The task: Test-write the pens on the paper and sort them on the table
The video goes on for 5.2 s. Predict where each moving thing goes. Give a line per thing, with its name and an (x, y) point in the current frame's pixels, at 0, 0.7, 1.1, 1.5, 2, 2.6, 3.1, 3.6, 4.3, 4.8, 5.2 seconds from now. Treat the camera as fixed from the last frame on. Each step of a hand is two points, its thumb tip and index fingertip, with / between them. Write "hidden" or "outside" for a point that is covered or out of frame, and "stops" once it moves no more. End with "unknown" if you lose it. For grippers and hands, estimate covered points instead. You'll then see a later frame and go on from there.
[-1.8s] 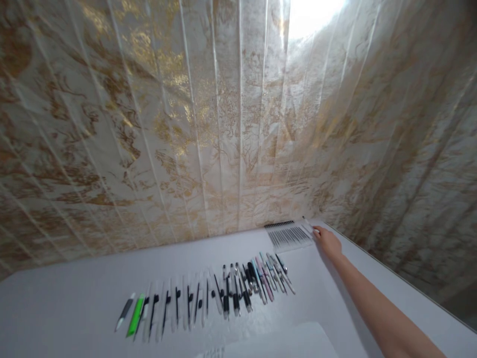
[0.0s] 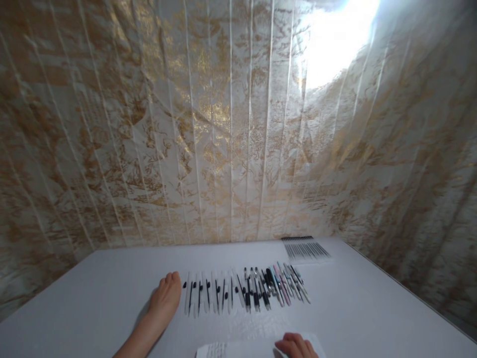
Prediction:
green pen: hidden (171, 282) (193, 306) (233, 350) outside outside (231, 356) outside outside outside (251, 334)
thin black pen refill: hidden hidden hidden hidden hidden (264, 344) (237, 347) hidden hidden hidden hidden
left hand: (169, 286)/(176, 286) (179, 280)/(181, 281) (184, 286)/(187, 285) (257, 348)/(254, 350) (256, 355)/(252, 351) outside (255, 347)/(254, 328) (252, 346)/(252, 332) (227, 315)/(230, 331) (233, 323)/(242, 343) (246, 335)/(246, 342)

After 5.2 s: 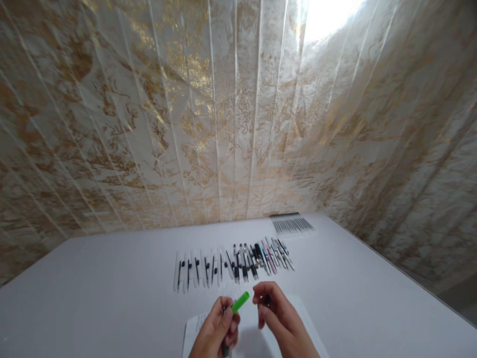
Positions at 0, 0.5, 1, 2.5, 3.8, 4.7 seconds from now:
green pen: (239, 302) (241, 307) (246, 315) (228, 292) (233, 276) (223, 308)
gray pen grip section: (225, 344) hidden hidden (214, 340) (211, 305) hidden
left hand: (233, 308)/(234, 312) (233, 310)/(235, 318) (237, 316)/(239, 325) (221, 299)/(224, 302) (229, 304)/(224, 285) (221, 335)/(222, 282)
right hand: (259, 301)/(254, 296) (268, 296)/(263, 297) (256, 309)/(253, 305) (250, 357)/outside (235, 279)/(233, 281) (230, 305)/(222, 312)

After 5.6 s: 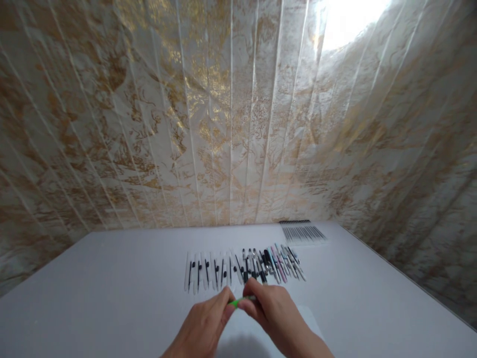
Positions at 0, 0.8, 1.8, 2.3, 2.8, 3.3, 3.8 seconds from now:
green pen: (237, 302) (234, 306) (254, 288) (293, 301) (264, 289) (264, 294) (264, 293)
white sheet of paper: (261, 336) (261, 336) (261, 336) (271, 328) (278, 322) (274, 322) (274, 322)
left hand: (231, 304)/(231, 313) (227, 320)/(229, 285) (239, 306)/(239, 333) unknown
right hand: (240, 300)/(246, 309) (243, 291)/(249, 310) (260, 276)/(256, 257) (263, 286)/(256, 293) (247, 290)/(250, 293) (244, 291)/(249, 300) (245, 292)/(250, 300)

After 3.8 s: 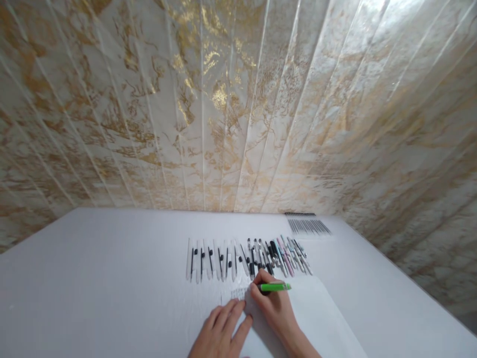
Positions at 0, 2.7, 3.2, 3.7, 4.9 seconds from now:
green pen: (274, 287) (332, 259) (347, 266) stops
right hand: (253, 285)/(258, 294) (314, 261)/(311, 263) (319, 252)/(315, 251) (320, 249)/(312, 251) (310, 251)/(300, 255)

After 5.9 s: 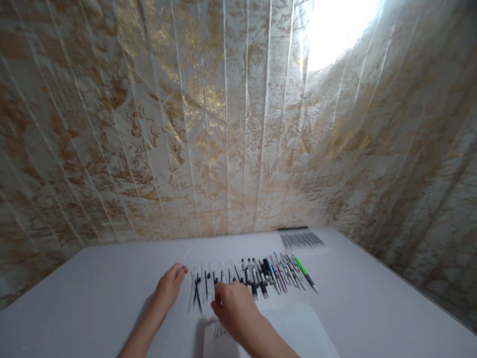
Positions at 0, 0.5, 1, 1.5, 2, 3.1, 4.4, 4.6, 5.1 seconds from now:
clear pen barrel: (181, 271) (174, 275) (225, 289) (228, 291) (221, 301) (235, 299) stops
thin black pen refill: (198, 297) (226, 283) (261, 265) (234, 265) (219, 297) (232, 301) stops
left hand: (186, 269)/(185, 276) (183, 267)/(184, 269) (228, 292)/(231, 295) (237, 299)/(241, 300) (230, 292)/(235, 286) (232, 302)/(239, 310) (228, 308)/(233, 319) stops

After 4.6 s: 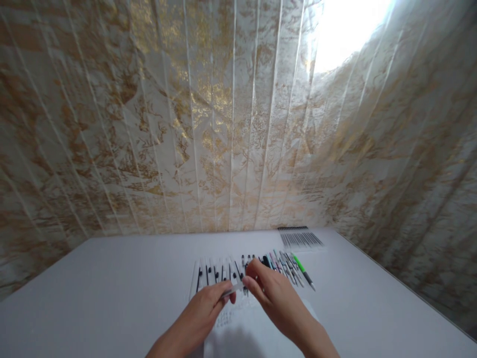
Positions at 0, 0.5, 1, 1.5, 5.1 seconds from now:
clear pen barrel: (233, 290) (236, 292) (234, 289) (235, 283) (271, 319)
thin black pen refill: (231, 291) (233, 292) (232, 290) (233, 284) (263, 319)
left hand: (229, 296)/(234, 306) (229, 298)/(235, 309) (223, 297)/(233, 303) (215, 289)/(230, 290) unknown
right hand: (244, 275)/(248, 290) (247, 274)/(253, 292) (246, 269)/(255, 297) (244, 270)/(254, 291) (248, 318)/(251, 327)

